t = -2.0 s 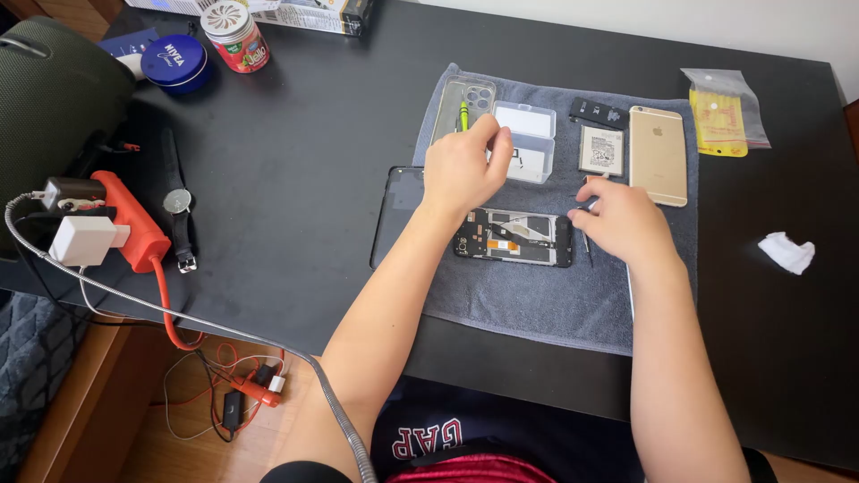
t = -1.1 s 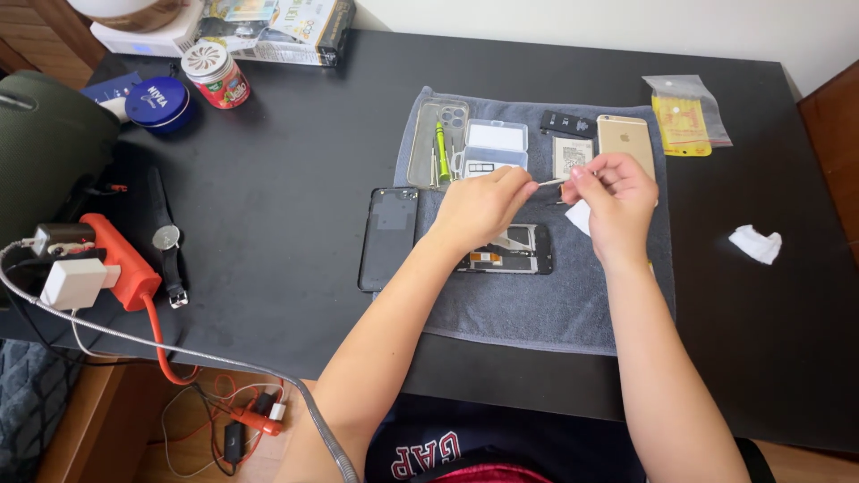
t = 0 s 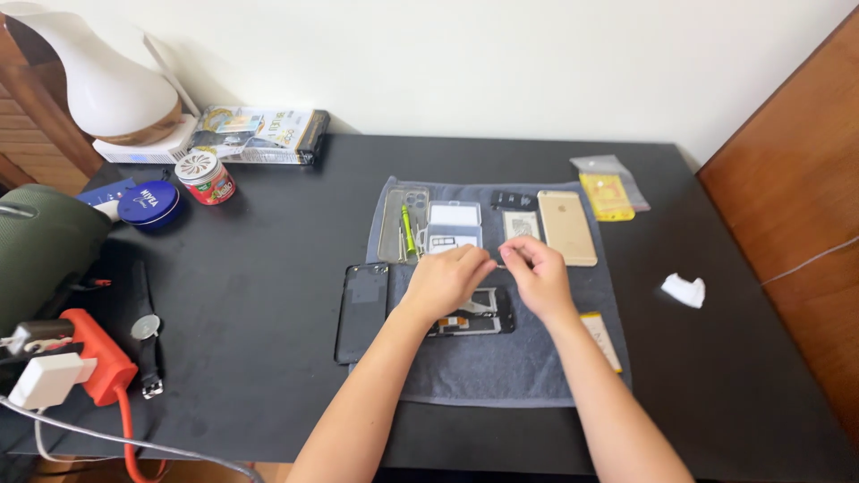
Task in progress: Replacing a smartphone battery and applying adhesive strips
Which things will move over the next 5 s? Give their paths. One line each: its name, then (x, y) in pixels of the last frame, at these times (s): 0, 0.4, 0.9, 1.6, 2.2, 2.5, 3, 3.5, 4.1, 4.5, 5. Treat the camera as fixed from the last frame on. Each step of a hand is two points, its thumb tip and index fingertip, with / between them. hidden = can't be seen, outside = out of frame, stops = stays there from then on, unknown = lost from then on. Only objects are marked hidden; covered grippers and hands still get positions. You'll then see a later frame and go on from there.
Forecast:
small silver screwdriver: (505, 264) (501, 259) (503, 260) (526, 249) (545, 232) (548, 230) (553, 225) (557, 225) (560, 223) (560, 221) (537, 244)
left hand: (490, 264)/(484, 263) (487, 262)/(485, 259) (489, 266)/(489, 264) (453, 242)/(453, 233) (450, 237)/(456, 238) (470, 249)/(475, 246) (474, 253)/(478, 249) (466, 252)/(471, 247) (468, 248)/(472, 239) (475, 234)/(473, 230) (487, 276)/(486, 272)
right hand: (504, 249)/(498, 248) (508, 251)/(506, 245) (504, 249)/(500, 244) (526, 248)/(536, 218) (538, 233)/(546, 228) (543, 228)/(547, 222) (550, 226)/(553, 219) (555, 226)/(559, 219) (558, 224)/(563, 217) (556, 222)/(559, 215) (533, 235)/(545, 210)

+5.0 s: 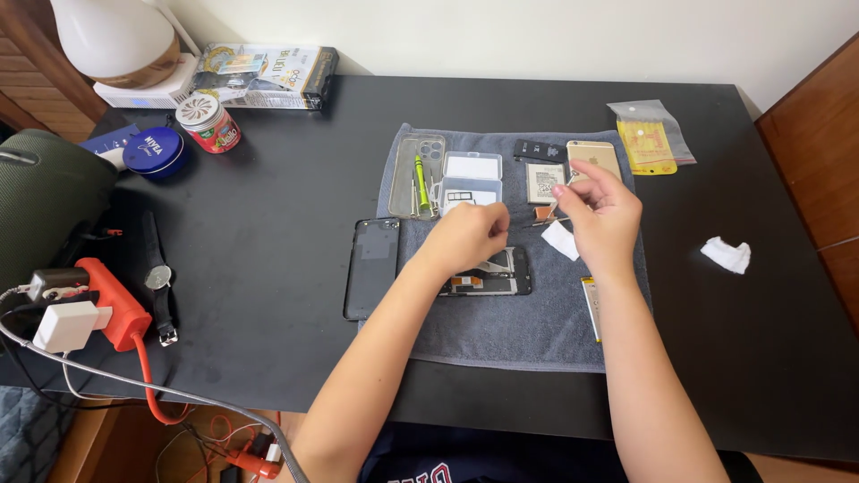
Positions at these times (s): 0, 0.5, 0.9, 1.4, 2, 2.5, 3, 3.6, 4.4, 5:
small silver screwdriver: (560, 200) (547, 202) (547, 203) (545, 201) (536, 207) (532, 209) (524, 220) (534, 212) (542, 206) (551, 202)
left hand: (502, 235)/(501, 230) (501, 231)/(508, 228) (502, 229)/(509, 224) (504, 233)/(511, 212) (508, 237)/(515, 209) (508, 239)/(514, 212) (510, 246)/(518, 220) (515, 240)/(526, 211) (521, 234)/(524, 219) (520, 230)/(523, 214)
right hand: (556, 190)/(572, 162) (545, 193)/(558, 172) (547, 191)/(559, 170) (546, 192)/(560, 172) (541, 193)/(554, 173) (537, 196)/(549, 179) (523, 211)/(526, 199) (538, 202)/(540, 193) (548, 193)/(559, 178) (558, 188)/(571, 174)

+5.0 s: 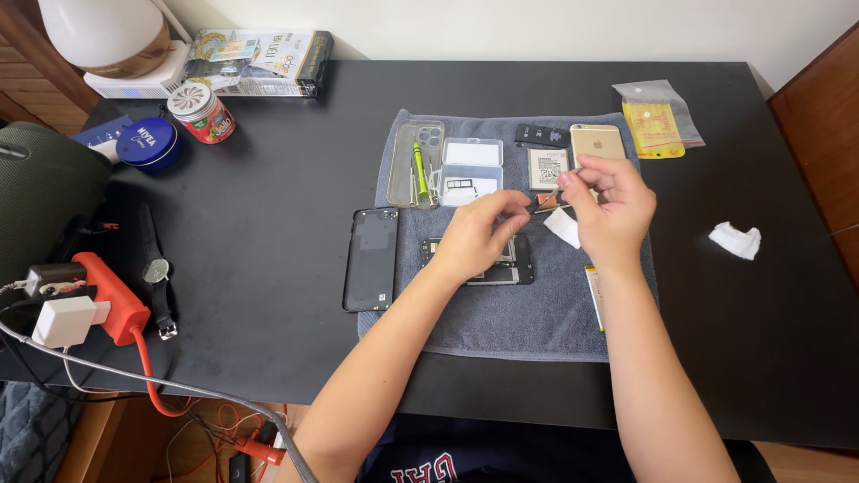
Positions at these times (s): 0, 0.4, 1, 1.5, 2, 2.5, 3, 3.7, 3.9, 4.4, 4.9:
small silver screwdriver: (557, 189) (563, 187) (558, 190) (551, 193) (539, 203) (534, 208) (541, 204) (534, 208) (533, 209) stops
left hand: (524, 218)/(527, 202) (522, 217)/(523, 201) (522, 216)/(523, 201) (522, 218)/(525, 201) (525, 230)/(534, 202) (527, 236)/(534, 199) (529, 234)/(536, 195) (524, 236)/(533, 206) (524, 235)/(531, 204) (513, 233)/(524, 201) (512, 231)/(524, 214)
right hand: (564, 174)/(578, 159) (571, 171)/(587, 155) (565, 175)/(582, 159) (557, 178)/(572, 163) (537, 187)/(546, 178) (536, 195)/(536, 185) (546, 192)/(549, 177) (539, 204)/(537, 192) (537, 203)/(534, 191) (534, 204)/(533, 192) (535, 208)/(531, 200)

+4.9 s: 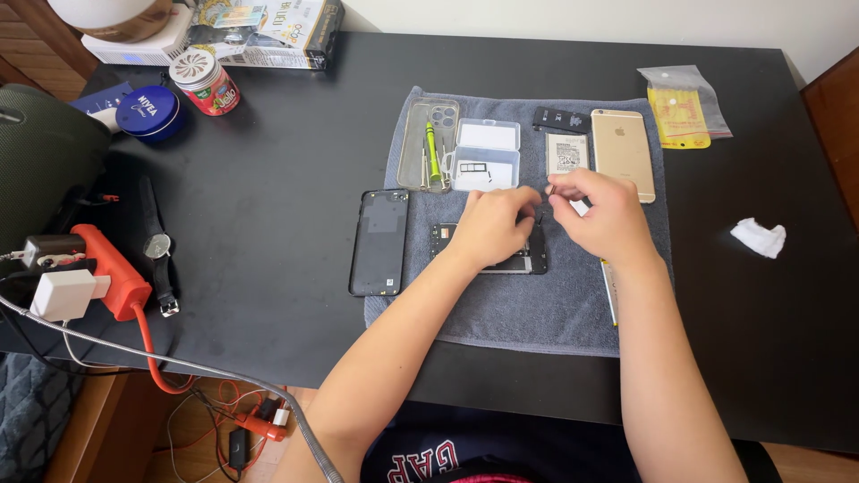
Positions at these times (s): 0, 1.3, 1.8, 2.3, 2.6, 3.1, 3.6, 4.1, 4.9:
small silver screwdriver: (546, 201) hidden hidden hidden (583, 202) (553, 206) stops
left hand: (526, 220)/(540, 202) (538, 221)/(541, 217) (541, 221)/(543, 219) (544, 223)/(544, 223) (547, 223)/(544, 225) (541, 223)/(545, 222) (533, 261)/(527, 221) (531, 287)/(528, 229) (531, 287)/(528, 230)

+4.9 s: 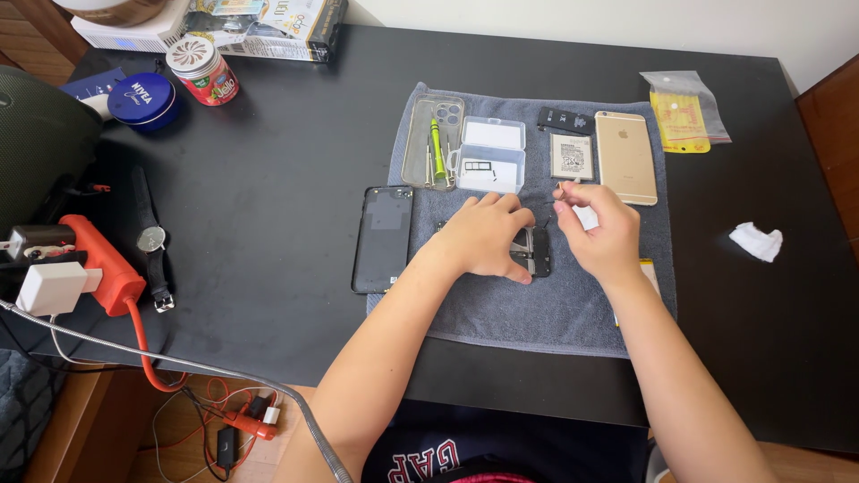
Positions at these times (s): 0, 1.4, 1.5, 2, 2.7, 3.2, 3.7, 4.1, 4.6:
small silver screwdriver: (556, 208) (555, 209) (556, 208) (556, 209) (555, 209) (581, 204) (592, 210) stops
left hand: (532, 284)/(529, 227) (531, 284)/(528, 228) (531, 284)/(528, 228) (531, 283)/(528, 227) (531, 283)/(527, 228) (540, 279)/(538, 226) (516, 198)/(517, 186) (461, 165)/(464, 164) (464, 163)/(466, 160)
right hand: (556, 200)/(563, 188) (557, 199)/(563, 191) (558, 199)/(566, 193) (560, 198)/(568, 195) (559, 199)/(569, 193) (580, 187)/(604, 177) (593, 182)/(616, 180) stops

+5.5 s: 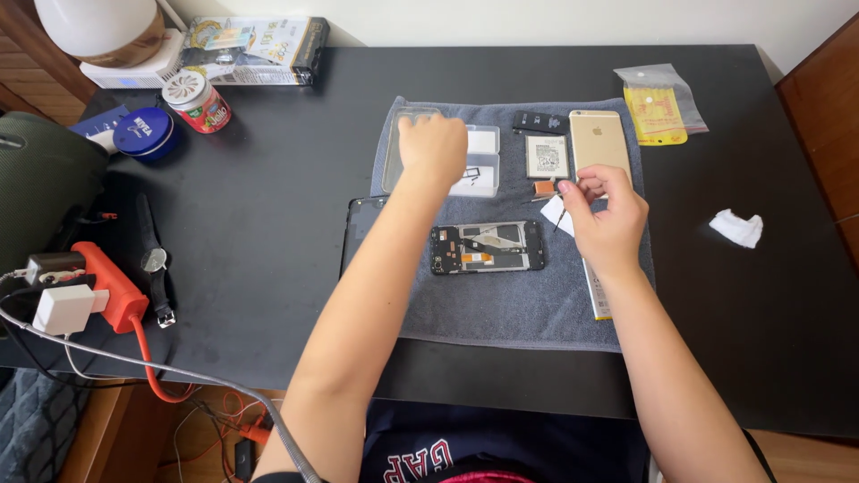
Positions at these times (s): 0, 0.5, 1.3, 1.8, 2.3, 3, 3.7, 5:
small silver screwdriver: (565, 209) (566, 210) (572, 208) (572, 208) (570, 209) (564, 214) (562, 275) (552, 222)
left hand: (445, 148)/(451, 148) (438, 167)/(448, 168) (440, 164)/(449, 168) (441, 172)/(449, 168) (485, 184)/(471, 180) (496, 237)/(501, 233) (460, 182)/(471, 178) (526, 243)/(533, 223)
right hand: (564, 180)/(581, 176) (564, 181)/(579, 176) (571, 179)/(586, 174) (572, 178)/(587, 173) (570, 180)/(586, 174) (563, 183)/(578, 179) (550, 259)/(537, 262) (571, 195)/(584, 190)

